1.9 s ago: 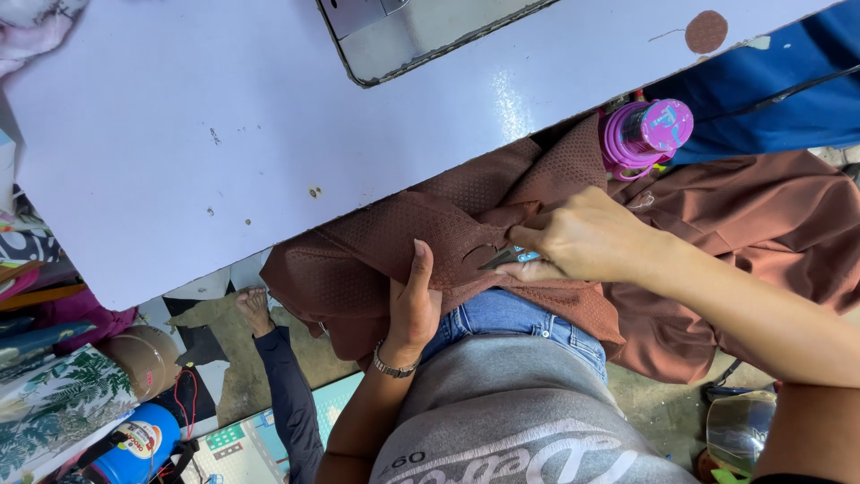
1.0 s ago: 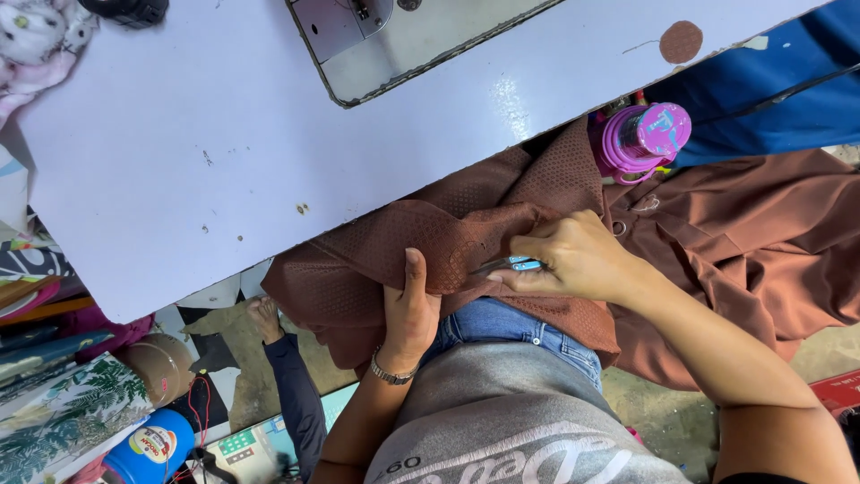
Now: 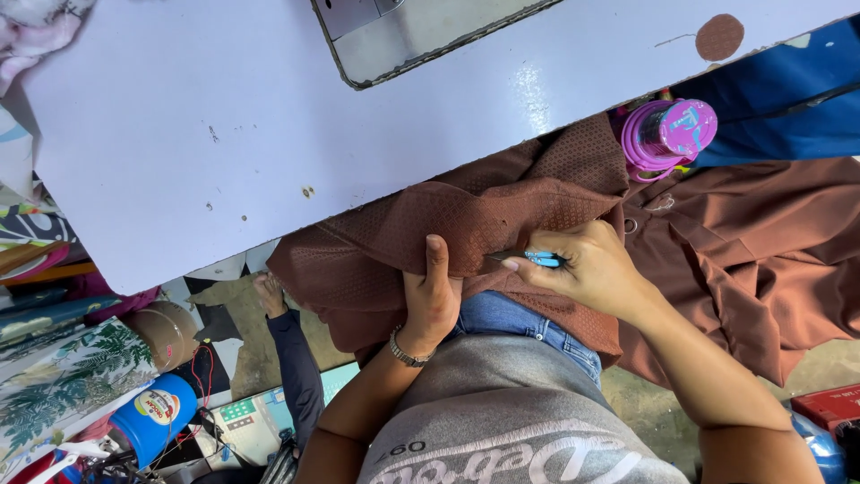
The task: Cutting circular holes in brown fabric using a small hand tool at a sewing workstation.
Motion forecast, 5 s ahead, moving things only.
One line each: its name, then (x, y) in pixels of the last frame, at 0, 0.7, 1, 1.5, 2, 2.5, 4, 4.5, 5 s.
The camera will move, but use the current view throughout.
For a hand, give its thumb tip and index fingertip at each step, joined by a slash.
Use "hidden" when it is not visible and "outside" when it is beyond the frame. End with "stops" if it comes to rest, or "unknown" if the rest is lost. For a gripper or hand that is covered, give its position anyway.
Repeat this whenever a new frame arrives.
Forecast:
brown patterned fabric: (450, 242) (447, 241) (449, 239) (450, 230) (450, 229) (441, 227) (445, 240) (444, 242) (404, 291)
blue-handled thread snips: (529, 257) (519, 259) (515, 257) (510, 254) (501, 256) (499, 254) (536, 222) (486, 341) (536, 295)
brown fabric circle: hidden hidden hidden (490, 216) (489, 215) (494, 217) (682, 9) stops
left hand: (443, 243)/(412, 210) (457, 241)/(426, 210) (438, 238)/(418, 208) (440, 230)/(420, 198) (443, 231)/(414, 201) (428, 221)/(417, 189) (414, 243)/(445, 208) (331, 263)/(354, 241) (293, 397)/(255, 359)
right hand: (513, 260)/(550, 273) (501, 255)/(530, 279) (501, 253)/(522, 278) (492, 246)/(507, 274) (482, 246)/(498, 278) (484, 246)/(496, 275) (500, 220)/(519, 217) (467, 332)/(456, 318) (504, 291)/(482, 272)

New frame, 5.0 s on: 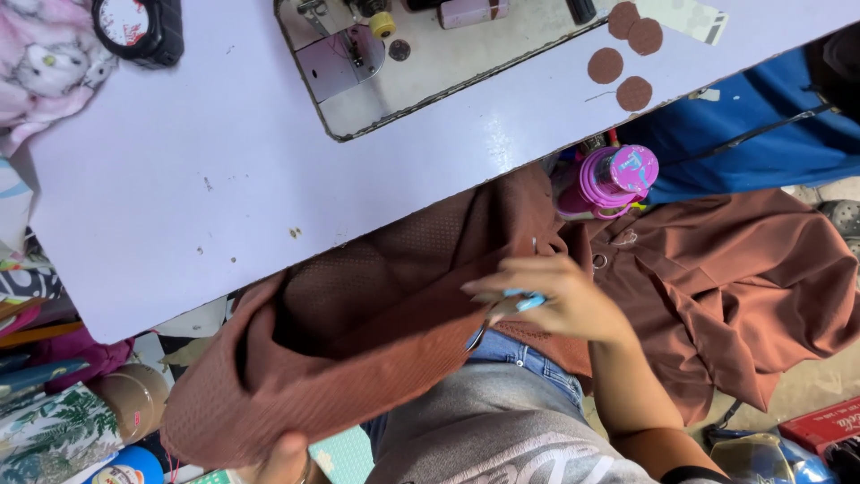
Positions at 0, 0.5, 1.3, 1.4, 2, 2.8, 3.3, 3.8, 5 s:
brown patterned fabric: (396, 316) (440, 271) (421, 269) (422, 266) (432, 268) (425, 270) (426, 279) stops
blue-handled thread snips: (517, 305) (540, 281) (485, 274) (484, 273) (476, 263) (477, 266) (475, 269) (472, 265) (485, 260)
left hand: (286, 434)/(247, 396) (461, 246)/(434, 231) (468, 259)/(438, 238) (466, 260)/(440, 242) (455, 254)/(439, 242) (465, 267)/(436, 250) (424, 275)/(417, 260) (419, 272)/(427, 268) (430, 280)/(431, 271)
right hand: (489, 303)/(468, 288) (508, 268)/(505, 265) (485, 254)/(478, 278) (485, 253)/(477, 279) (480, 252)/(470, 279) (474, 251)/(477, 286) (474, 252)/(469, 287) (471, 255)/(472, 291) (468, 259)/(491, 284)

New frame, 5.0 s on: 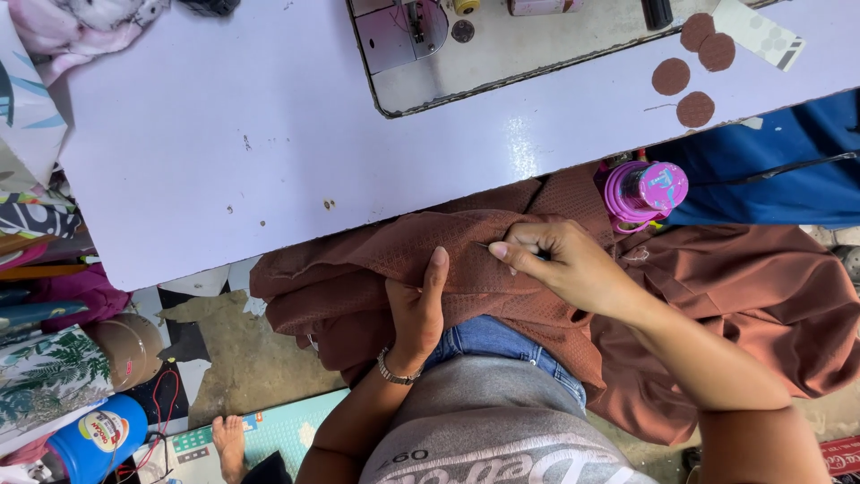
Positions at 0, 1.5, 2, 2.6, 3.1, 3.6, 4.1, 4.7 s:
brown patterned fabric: (443, 266) (436, 266) (396, 277) (386, 281) (388, 277) (397, 271) (412, 264) (424, 262)
blue-handled thread snips: (511, 249) (513, 238) (522, 232) (532, 221) (535, 221) (514, 238) (496, 245) (502, 244)
left hand: (446, 263)/(448, 254) (460, 263)/(452, 251) (466, 270)/(462, 260) (470, 264)/(466, 247) (474, 265)/(472, 247) (453, 255)/(449, 281) (446, 258)/(433, 293) (454, 257)/(454, 244)
right hand: (494, 245)/(512, 274) (493, 250)/(533, 254) (494, 257)/(527, 246) (513, 248)/(532, 227) (519, 249)/(544, 226) (542, 233)/(530, 205) (536, 204)/(559, 227) (505, 243)/(542, 230)

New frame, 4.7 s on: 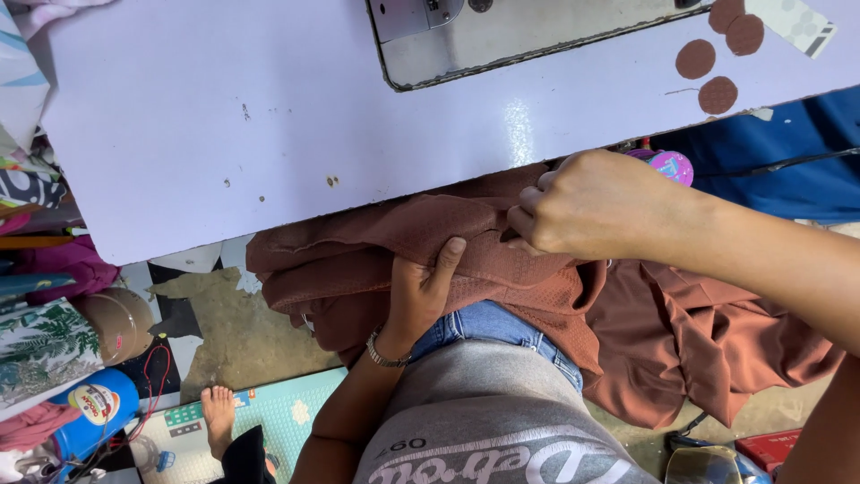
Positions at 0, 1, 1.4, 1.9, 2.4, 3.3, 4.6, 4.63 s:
brown patterned fabric: (430, 249) (425, 250) (426, 249) (428, 248) (423, 248) (431, 246) (451, 240) (451, 239)
blue-handled thread snips: (513, 234) (512, 237) (517, 240) (517, 248) (508, 259) (505, 263) (521, 261) (521, 260)
left hand: (461, 245)/(461, 232) (459, 244)/(456, 229) (461, 241)/(461, 230) (452, 247)/(452, 240) (448, 245)/(451, 238) (436, 238)/(436, 201) (469, 242)/(464, 205) (470, 242)/(466, 204)
right hand: (517, 233)/(555, 221) (508, 250)/(552, 228) (509, 254)/(547, 232) (503, 262)/(536, 250) (489, 265)/(526, 263) (487, 266)/(515, 274) (506, 248)/(519, 278) (506, 248)/(519, 278)

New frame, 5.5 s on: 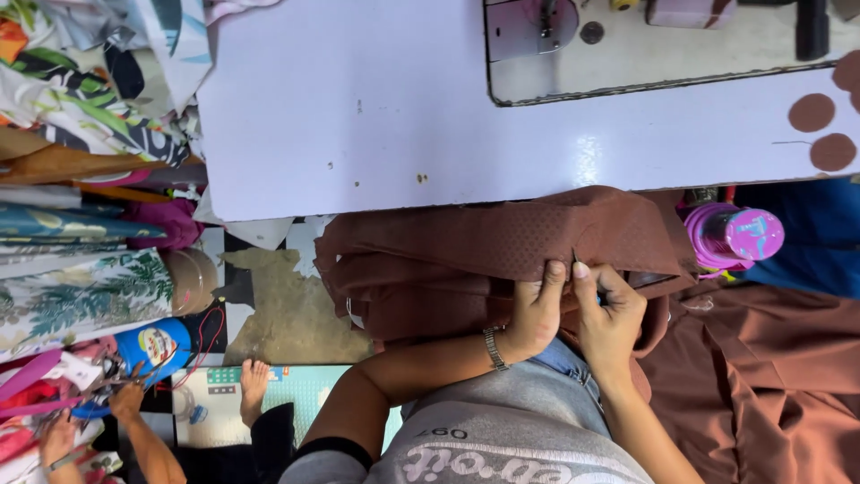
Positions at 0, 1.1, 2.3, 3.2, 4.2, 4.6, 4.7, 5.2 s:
brown patterned fabric: (504, 262) (477, 256) (495, 257) (522, 268) (556, 251) (550, 253) (550, 253) (544, 256)
blue-handled thread snips: (583, 273) (640, 278) (606, 249) (727, 299) (599, 261) (586, 255) stops
brown fabric circle: hidden (592, 244) (722, 92) stops
left hand: (564, 265)/(564, 239) (540, 251)/(537, 289) (506, 241)/(538, 225) (477, 275)/(482, 255) (566, 249)/(523, 202) (566, 247)/(531, 206) (567, 248)/(531, 207) (565, 258)/(521, 216)
right hand: (581, 259)/(574, 298) (597, 266)/(625, 238) (578, 244)/(586, 230) (690, 296)/(704, 285) (608, 264)/(583, 287) (594, 259)/(572, 281) stops

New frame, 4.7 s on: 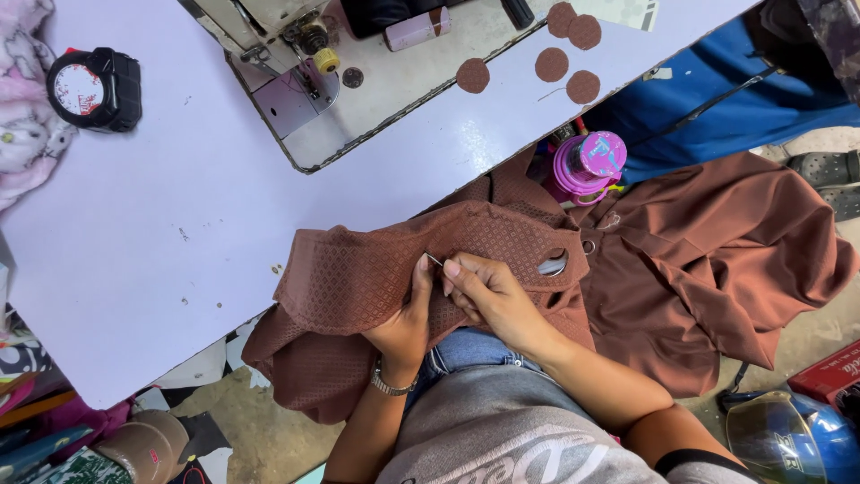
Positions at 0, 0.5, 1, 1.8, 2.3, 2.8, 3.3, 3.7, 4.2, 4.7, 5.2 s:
brown patterned fabric: (413, 278) (412, 282) (405, 292) (406, 296) (406, 296) (410, 296) (413, 297) stops
blue-handled thread snips: (441, 265) (443, 267) (443, 269) (442, 273) (445, 278) (444, 278) (468, 276) (474, 273) (481, 274) (487, 273) (495, 269)
left hand: (426, 265)/(372, 249) (432, 272)/(372, 259) (410, 281)/(366, 265) (399, 288)/(373, 261) (408, 290)/(378, 266) (408, 293)/(374, 268) (406, 298)/(373, 271) (405, 298)/(376, 270) (415, 298)/(383, 271) (422, 303)/(396, 275) (425, 304)/(392, 274)
right hand: (448, 265)/(444, 293) (449, 267)/(446, 296) (449, 268)/(447, 302) (449, 272)/(448, 308) (451, 276)/(455, 313) (445, 271)/(458, 312) (450, 275)/(475, 309) (455, 276)/(493, 298) (453, 281)/(502, 296) (454, 285)/(504, 290) (466, 288)/(515, 288)

